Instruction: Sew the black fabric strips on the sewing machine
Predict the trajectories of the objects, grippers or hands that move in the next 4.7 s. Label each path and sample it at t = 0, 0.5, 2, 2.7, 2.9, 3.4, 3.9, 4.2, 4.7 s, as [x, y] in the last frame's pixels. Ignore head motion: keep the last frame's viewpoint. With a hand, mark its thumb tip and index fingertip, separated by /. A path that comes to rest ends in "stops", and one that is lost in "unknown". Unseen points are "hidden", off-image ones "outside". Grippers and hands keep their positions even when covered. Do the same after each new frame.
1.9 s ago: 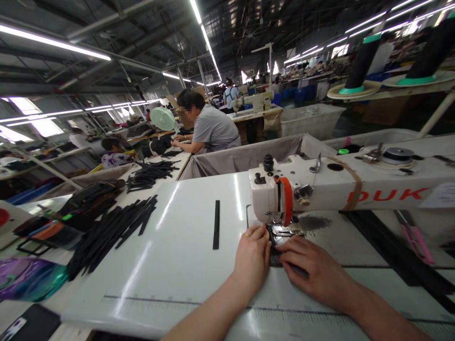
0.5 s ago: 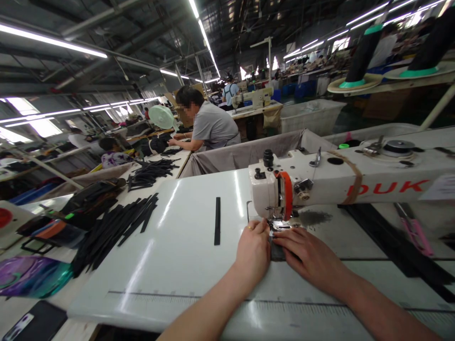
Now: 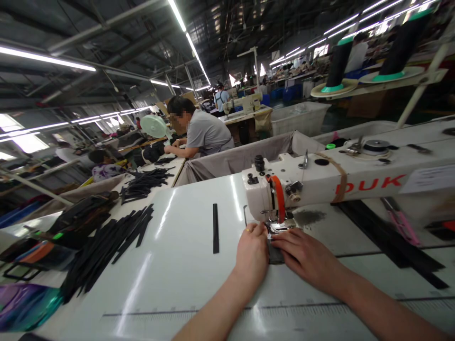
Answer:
black fabric strip: [268, 232] [267, 228] [204, 215] stops
black fabric strip: hidden hidden [284, 277] [280, 276] [280, 276] [281, 274] [280, 273] [281, 272] [282, 267]
left hand: [266, 237]/[274, 237] [259, 231]/[269, 233] [283, 257]/[287, 250] [267, 238]/[274, 240] [268, 238]/[274, 239] [269, 239]/[275, 239] [268, 238]/[274, 242] [269, 240]/[274, 244] [269, 235]/[275, 239]
right hand: [283, 251]/[270, 245] [283, 250]/[270, 246] [310, 308]/[277, 294] [290, 259]/[269, 249] [291, 259]/[268, 248] [291, 258]/[269, 248] [291, 259]/[268, 248] [290, 256]/[268, 248] [287, 251]/[268, 244]

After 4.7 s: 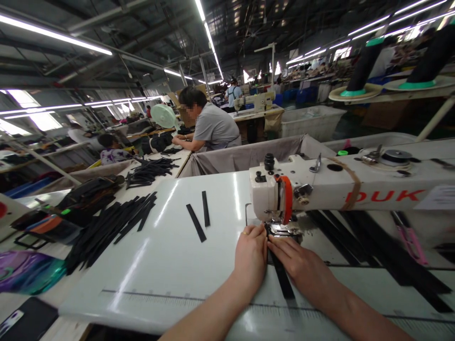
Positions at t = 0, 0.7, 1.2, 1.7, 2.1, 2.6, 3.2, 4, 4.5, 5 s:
black fabric strip: [279, 268] [271, 247] [269, 237] [269, 232] [254, 223] [274, 262] [275, 263] [274, 249] [271, 239] [270, 233]
left hand: [269, 235]/[275, 240] [266, 236]/[275, 241] [268, 237]/[276, 241] [268, 240]/[276, 239] [256, 213]/[259, 213] [266, 245]/[269, 241] [269, 239]/[274, 243] [268, 237]/[274, 239] [268, 239]/[274, 239] [269, 238]/[274, 234]
right hand: [286, 254]/[267, 244] [286, 258]/[271, 258] [286, 247]/[269, 239] [286, 248]/[270, 241] [286, 249]/[272, 243] [280, 261]/[268, 249] [281, 255]/[269, 245] [283, 259]/[278, 265] [280, 248]/[272, 240] [280, 246]/[272, 238]

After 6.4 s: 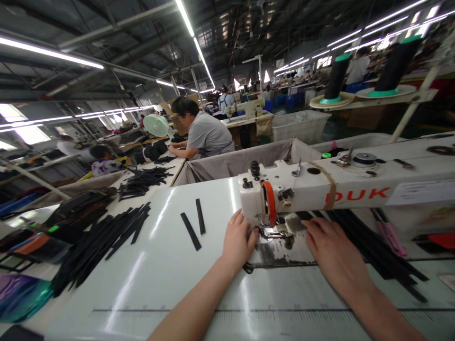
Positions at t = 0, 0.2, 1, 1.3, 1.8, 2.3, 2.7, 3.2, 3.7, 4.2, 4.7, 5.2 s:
black fabric strip: [249, 230] [239, 210] [203, 223] stops
black fabric strip: hidden hidden [265, 275] [262, 269] [267, 259] [269, 266] [269, 264] [265, 250] [263, 240] [263, 237] stops
left hand: [257, 230]/[260, 232] [250, 231]/[251, 228] [262, 238]/[258, 237] [257, 231]/[252, 230] [258, 243]/[262, 242] [261, 243]/[266, 244] [261, 242]/[267, 244] [263, 245]/[267, 244] [261, 244]/[268, 241] [260, 242]/[267, 242] [262, 241]/[269, 245] [261, 241]/[267, 247]
right hand: [307, 233]/[301, 225] [324, 231]/[320, 233] [275, 265]/[259, 267] [273, 268]/[255, 263] [271, 256]/[261, 254] [273, 259]/[262, 255] [272, 257]/[264, 255] [277, 265]/[271, 270] [271, 249]/[262, 241] stops

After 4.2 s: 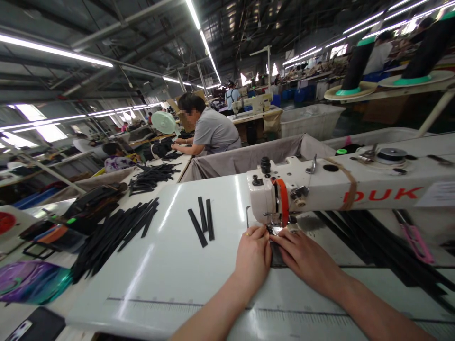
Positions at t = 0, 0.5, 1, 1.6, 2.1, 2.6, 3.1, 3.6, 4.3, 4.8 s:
black fabric strip: [271, 236] [271, 235] [270, 233] [230, 217] [280, 279] [281, 280] [281, 281] [282, 281] [278, 262] [273, 249]
left hand: [269, 241]/[276, 242] [270, 240]/[278, 245] [270, 240]/[276, 247] [254, 218]/[257, 226] [269, 252]/[276, 252] [270, 254]/[276, 256] [271, 255]/[276, 259] [271, 253]/[276, 257] [270, 247]/[278, 243] [271, 250]/[277, 246]
right hand: [281, 248]/[271, 239] [281, 246]/[270, 240] [282, 247]/[271, 242] [282, 247]/[271, 240] [282, 270]/[269, 263] [283, 271]/[271, 265] [283, 271]/[272, 265] [281, 264]/[272, 264] [283, 262]/[275, 264] [283, 260]/[272, 256]

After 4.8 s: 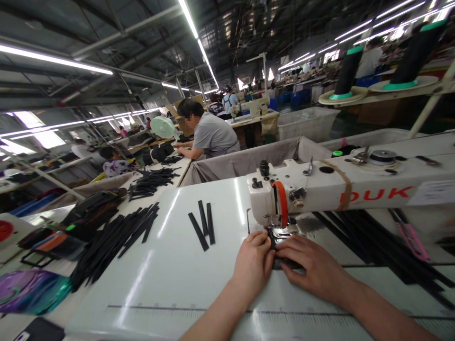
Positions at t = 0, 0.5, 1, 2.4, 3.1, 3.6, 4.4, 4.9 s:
black fabric strip: [274, 250] [273, 243] [272, 240] [212, 224] stops
black fabric strip: hidden hidden hidden [277, 267] [277, 265] [279, 268] [273, 244] [272, 237]
left hand: [272, 252]/[278, 247] [270, 249]/[278, 249] [270, 248]/[277, 249] [262, 235]/[261, 228] [269, 242]/[274, 249] [268, 242]/[274, 250] [272, 243]/[276, 248] [271, 244]/[276, 241]
right hand: [284, 261]/[274, 257] [282, 255]/[272, 247] [282, 254]/[272, 247] [290, 267]/[267, 262] [292, 264]/[270, 255] [292, 261]/[270, 256] [291, 254]/[273, 249] [290, 252]/[271, 243]

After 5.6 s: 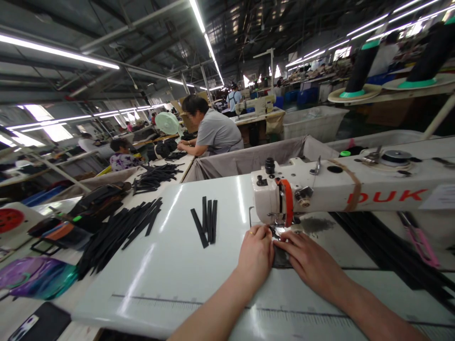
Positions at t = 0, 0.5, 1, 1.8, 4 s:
black fabric strip: [274, 236] [274, 235] [266, 231] [258, 227] hidden
left hand: [272, 242]/[276, 237] [269, 240]/[276, 238] [265, 234]/[271, 233] [254, 245]/[267, 234] [270, 233]/[270, 238]

